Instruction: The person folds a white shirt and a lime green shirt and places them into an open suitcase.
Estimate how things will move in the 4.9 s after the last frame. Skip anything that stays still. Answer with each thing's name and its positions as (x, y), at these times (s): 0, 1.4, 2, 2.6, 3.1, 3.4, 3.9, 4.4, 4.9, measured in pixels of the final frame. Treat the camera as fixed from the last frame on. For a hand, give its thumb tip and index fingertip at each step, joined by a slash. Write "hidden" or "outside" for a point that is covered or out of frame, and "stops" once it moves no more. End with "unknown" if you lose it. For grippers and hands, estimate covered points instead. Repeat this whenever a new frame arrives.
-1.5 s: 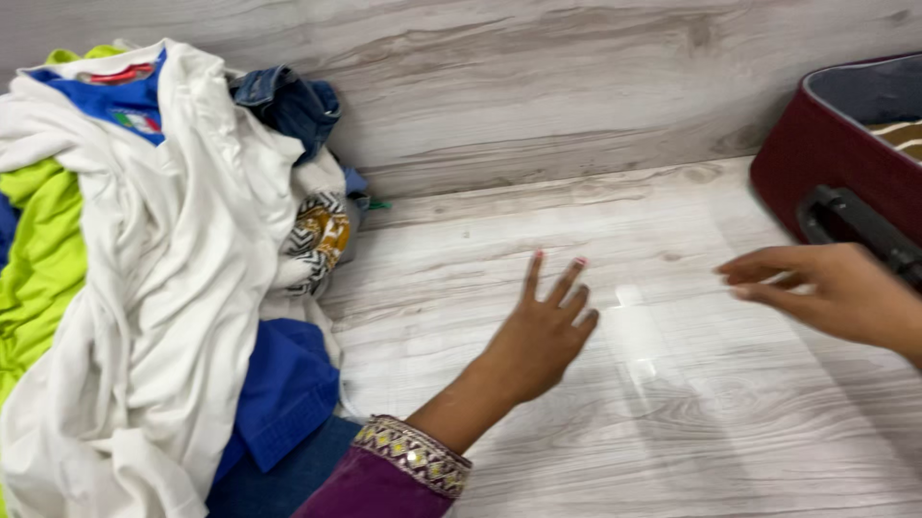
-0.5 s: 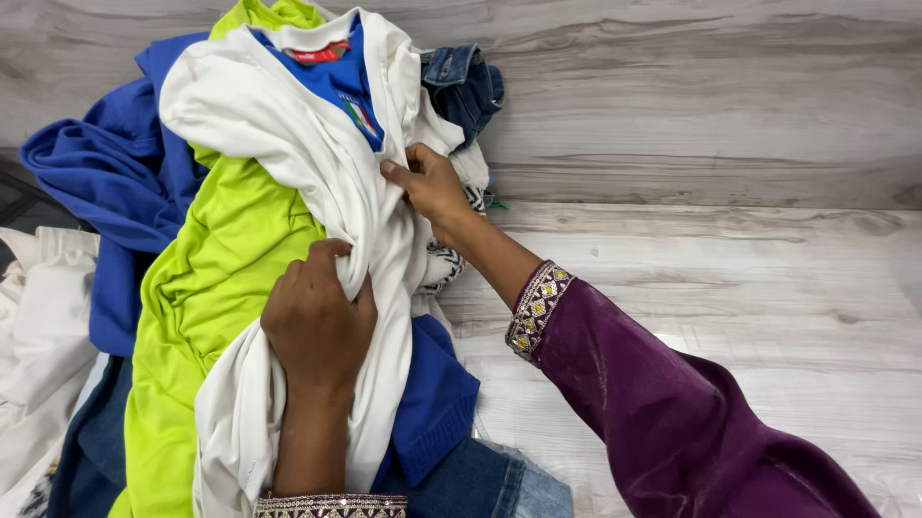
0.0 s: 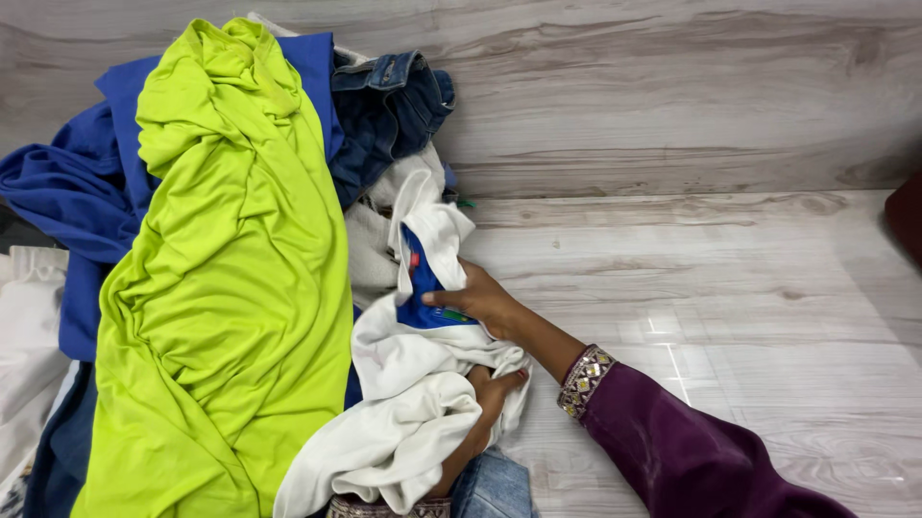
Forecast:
white shirt with blue collar: (418, 367) (630, 390) (639, 434) (648, 410) (640, 390) (647, 400) (644, 403) (616, 391) (624, 387)
left hand: (536, 369)/(508, 332) (590, 339)/(581, 303) (528, 307)/(529, 316) (564, 305)/(559, 250) (596, 347)/(590, 306) (612, 379)/(599, 351) (548, 313)/(507, 298) (480, 272)/(448, 249) (607, 366)/(590, 311)
right hand: (427, 291)/(431, 259) (656, 347)/(668, 309) (686, 414)/(664, 400) (743, 318)/(757, 294) (690, 348)/(715, 309) (709, 399)/(697, 382) (773, 301)/(825, 283) (764, 286)/(760, 269) (688, 374)/(692, 353)

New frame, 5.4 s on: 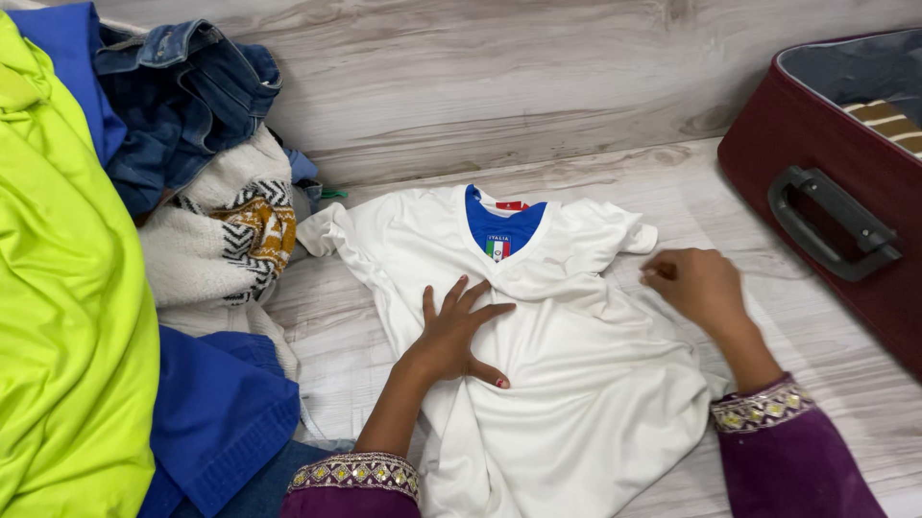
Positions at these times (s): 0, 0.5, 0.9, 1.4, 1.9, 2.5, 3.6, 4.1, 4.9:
white shirt with blue collar: (540, 360) (528, 356) (531, 357) (540, 367) (526, 360) (524, 330) (514, 302) (532, 315) (547, 379)
left hand: (504, 398)/(512, 306) (488, 385)/(469, 285) (486, 407)/(485, 293) (513, 419)/(516, 369) (492, 314)/(472, 272) (451, 301)/(436, 278) (431, 394)/(413, 380) (481, 324)/(455, 280) (496, 313)/(479, 280)
right hand: (643, 295)/(648, 283) (607, 291)/(622, 271) (694, 267)/(675, 263) (593, 297)/(598, 250) (582, 338)/(580, 303) (616, 285)/(622, 271) (673, 305)/(672, 296) (609, 282)/(654, 248) (567, 340)/(546, 309)

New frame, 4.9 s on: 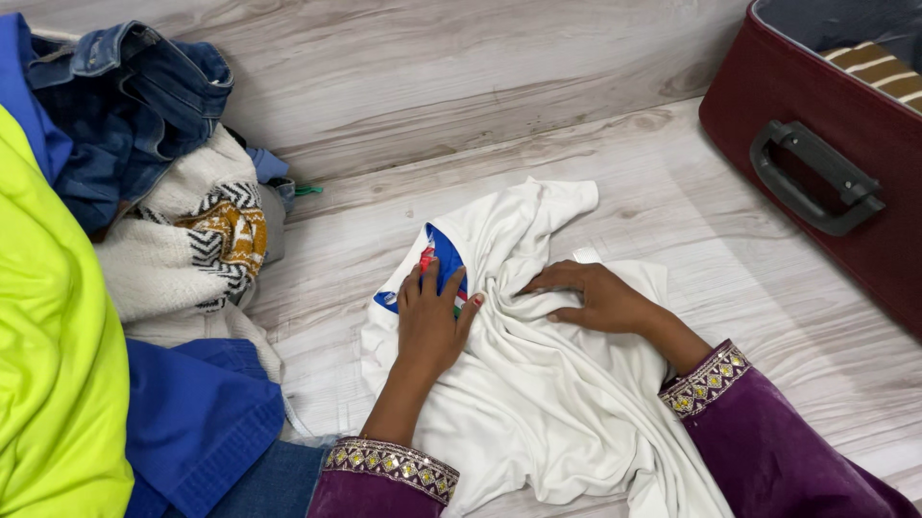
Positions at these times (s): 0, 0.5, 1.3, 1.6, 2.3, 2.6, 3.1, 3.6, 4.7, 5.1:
white shirt with blue collar: (533, 360) (539, 337) (511, 94) (493, 162) (515, 293) (517, 293) (524, 269) (527, 270) (517, 269) (520, 267)
left hand: (479, 298)/(460, 266) (409, 271)/(371, 255) (314, 97)/(272, 62) (331, 260)/(320, 223) (313, 412)/(313, 411) (403, 284)/(394, 255) (406, 290)/(380, 253) (374, 279)/(361, 258) (390, 358)/(370, 338) (369, 324)/(358, 329)
right hand: (551, 320)/(528, 290) (638, 295)/(652, 242) (738, 70)/(733, 60) (672, 199)/(681, 180) (673, 308)/(678, 296) (608, 233)/(608, 208) (641, 139)/(663, 109) (679, 240)/(676, 213) (717, 341)/(706, 297) (743, 311)/(757, 299)

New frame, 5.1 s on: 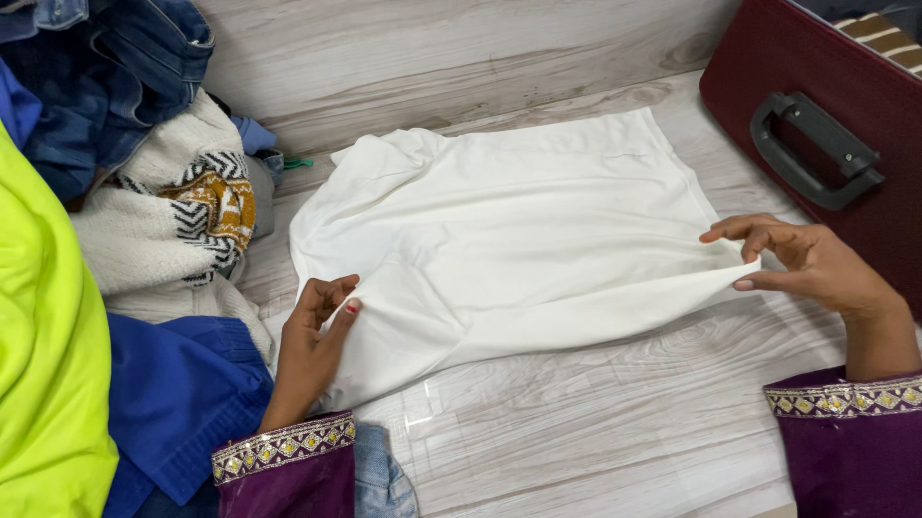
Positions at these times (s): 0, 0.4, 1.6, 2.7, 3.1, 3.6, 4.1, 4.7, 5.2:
white shirt with blue collar: (511, 242) (522, 249) (524, 232) (521, 252) (519, 265) (531, 258) (520, 261) (517, 266) (514, 270)
left hand: (356, 301)/(345, 307) (346, 355)/(328, 350) (319, 335)/(319, 325) (334, 401)/(319, 388) (307, 407)/(300, 366) (457, 342)/(438, 275) (439, 364)/(413, 273) (438, 352)/(418, 263) (472, 379)/(431, 289)
right hand: (736, 285)/(750, 273) (766, 322)/(756, 310) (769, 234)/(765, 191) (399, 238)/(410, 223) (547, 252)/(546, 234) (710, 271)/(718, 235) (760, 204)/(760, 206) (693, 220)/(697, 208) (636, 242)/(650, 195)

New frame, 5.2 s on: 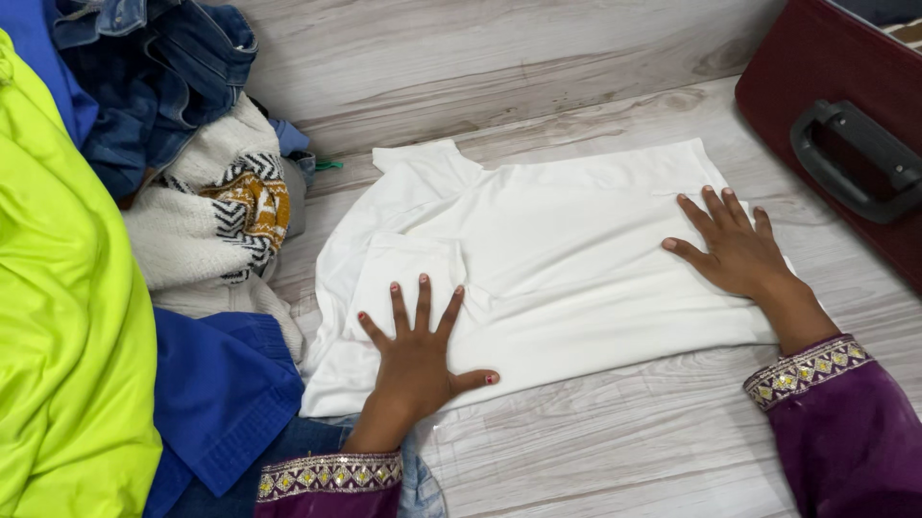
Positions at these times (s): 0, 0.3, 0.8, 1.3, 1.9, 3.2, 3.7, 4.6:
white shirt with blue collar: (540, 273) (530, 280) (535, 291) (541, 294) (533, 279) (556, 297) (535, 283) (524, 286)
left hand: (499, 382)/(457, 291) (501, 412)/(460, 322) (379, 221)/(374, 204) (398, 177)/(369, 166) (360, 140)/(353, 135) (473, 288)/(423, 241) (430, 266)/(402, 255) (358, 303)/(334, 292)
right hand: (666, 247)/(680, 200) (666, 252)/(685, 201) (661, 172)/(651, 153) (691, 162)/(681, 132) (702, 147)/(701, 138) (631, 230)/(637, 196) (682, 220)/(684, 193) (680, 222)/(683, 196)

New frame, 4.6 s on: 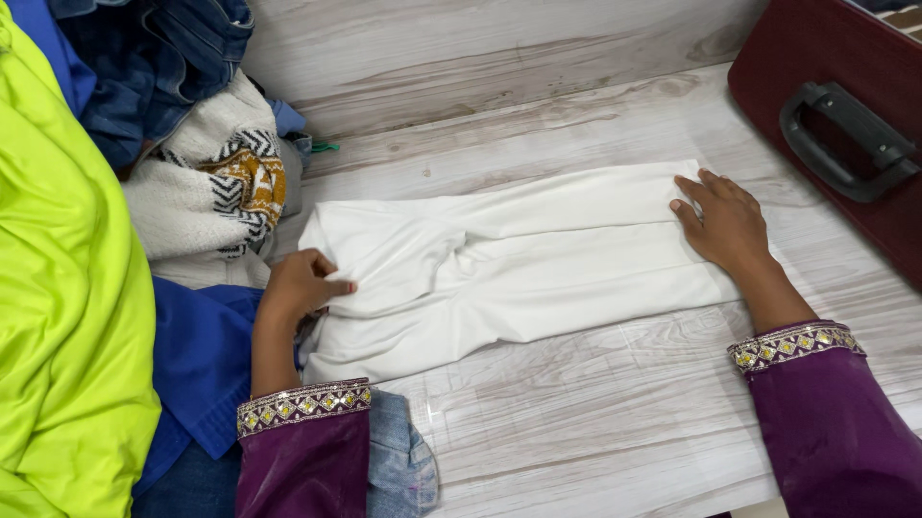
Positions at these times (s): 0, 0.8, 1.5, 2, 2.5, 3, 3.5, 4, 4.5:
white shirt with blue collar: (519, 266) (555, 267) (526, 267) (530, 269) (592, 245) (546, 256) (533, 258) (529, 252) (517, 238)
left hand: (354, 280)/(331, 268) (509, 259)/(478, 213) (542, 292)/(536, 243) (540, 285)/(507, 238) (520, 265)/(514, 244) (496, 247)/(453, 222) (468, 265)/(448, 214) (575, 349)/(565, 268) (508, 304)/(510, 281)
right hand: (674, 206)/(679, 180) (736, 190)/(747, 187) (596, 256)/(586, 215) (626, 239)/(654, 226) (723, 178)/(707, 184) (572, 248)/(561, 203) (558, 270)/(556, 215) (611, 241)/(587, 210) (520, 327)/(519, 242)

